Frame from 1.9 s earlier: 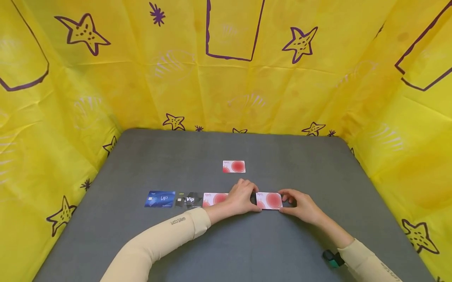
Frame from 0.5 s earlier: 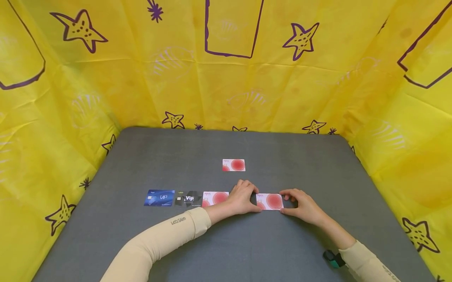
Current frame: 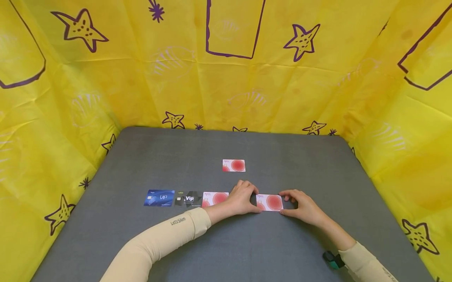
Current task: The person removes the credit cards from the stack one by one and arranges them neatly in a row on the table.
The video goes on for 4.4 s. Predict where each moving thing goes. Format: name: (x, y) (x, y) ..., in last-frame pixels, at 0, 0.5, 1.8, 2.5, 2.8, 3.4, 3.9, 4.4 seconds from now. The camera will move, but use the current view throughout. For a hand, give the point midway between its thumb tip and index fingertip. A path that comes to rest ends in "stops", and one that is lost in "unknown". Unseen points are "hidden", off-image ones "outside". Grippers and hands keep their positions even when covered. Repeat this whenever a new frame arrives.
left hand: (257, 205) (256, 204) (237, 186) (224, 179) (222, 177) (221, 170) stops
right hand: (278, 206) (276, 201) (250, 187) (243, 179) (241, 175) (240, 170) stops

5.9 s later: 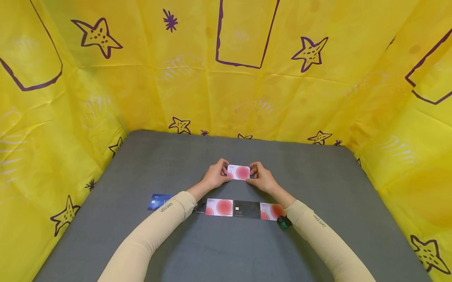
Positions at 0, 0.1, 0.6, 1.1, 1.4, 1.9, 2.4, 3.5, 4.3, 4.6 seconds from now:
white and red credit card: (239, 172) (239, 172) (240, 173) (241, 175) (242, 177) (245, 182) (246, 188) (255, 202) (269, 209) (277, 209)
left hand: (227, 173) (227, 173) (228, 173) (230, 175) (231, 178) (234, 183) (234, 190) (242, 204) (256, 212) (264, 212)
right hand: (246, 175) (246, 175) (247, 176) (249, 178) (250, 181) (254, 186) (255, 192) (264, 206) (279, 212) (286, 214)

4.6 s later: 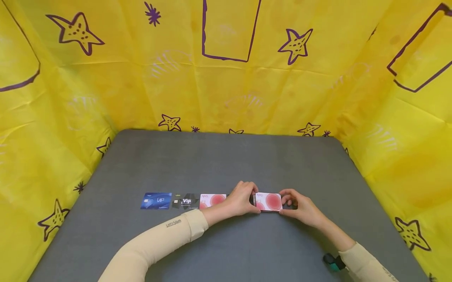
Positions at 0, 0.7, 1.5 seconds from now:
white and red credit card: (268, 201) (286, 203) (293, 203)
left hand: (257, 205) (274, 205) (282, 207)
right hand: (278, 206) (295, 207) (304, 206)

